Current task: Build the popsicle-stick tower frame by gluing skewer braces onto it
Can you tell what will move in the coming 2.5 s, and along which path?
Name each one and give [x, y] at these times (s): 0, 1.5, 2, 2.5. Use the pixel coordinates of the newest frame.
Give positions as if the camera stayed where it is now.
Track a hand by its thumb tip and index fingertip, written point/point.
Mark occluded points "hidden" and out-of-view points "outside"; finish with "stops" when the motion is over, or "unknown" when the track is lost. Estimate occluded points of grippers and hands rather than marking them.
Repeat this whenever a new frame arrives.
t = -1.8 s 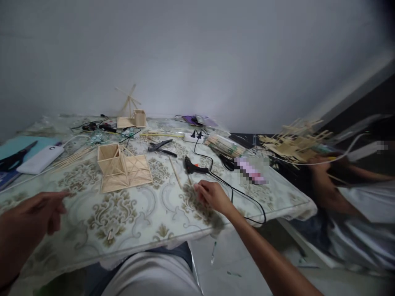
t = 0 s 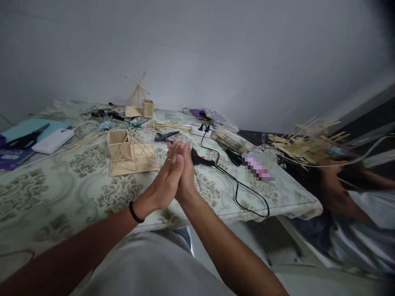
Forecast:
left hand: [184, 155]/[193, 146] [181, 75]/[198, 87] unknown
right hand: [189, 141]/[177, 134] [180, 95]/[174, 89] [245, 139]/[246, 152] [272, 189]/[278, 191]

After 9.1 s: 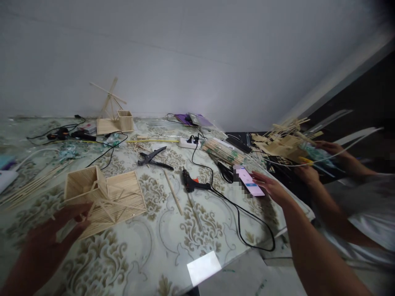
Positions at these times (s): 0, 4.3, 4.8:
right hand: [250, 175]/[249, 173] [149, 212]/[149, 214] [148, 214]/[146, 215]

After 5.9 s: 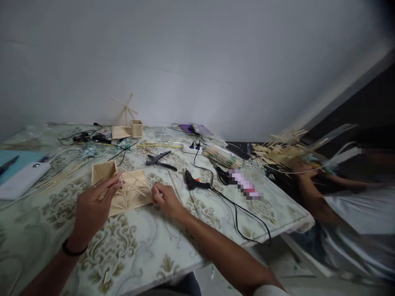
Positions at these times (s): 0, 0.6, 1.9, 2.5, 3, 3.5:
wooden stick tower frame with base and box: [125, 190] [121, 185] [121, 177] [122, 176] [126, 178] [125, 182]
left hand: [119, 182]/[123, 176] [114, 153]/[113, 156] [118, 167]/[121, 169] [116, 166]/[119, 172] unknown
right hand: [151, 188]/[155, 198] [136, 151]/[135, 154] [122, 170]/[123, 171] [122, 170]/[126, 172] [122, 169]/[126, 171] [130, 165]/[128, 169]

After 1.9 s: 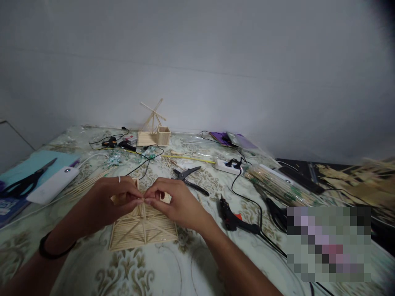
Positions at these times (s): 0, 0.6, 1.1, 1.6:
wooden stick tower frame with base and box: [142, 218] [143, 218] [148, 222] [146, 227]
right hand: [143, 200]/[145, 203] [144, 201]/[149, 206] [144, 201]/[149, 205] [154, 197]/[151, 200]

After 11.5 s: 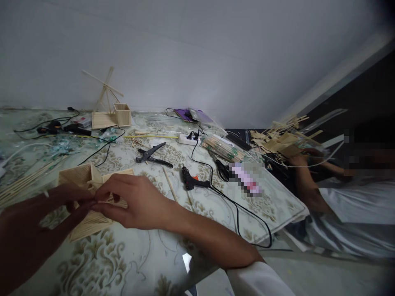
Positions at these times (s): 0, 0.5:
right hand: [90, 209]/[94, 202] [99, 203]/[99, 206]

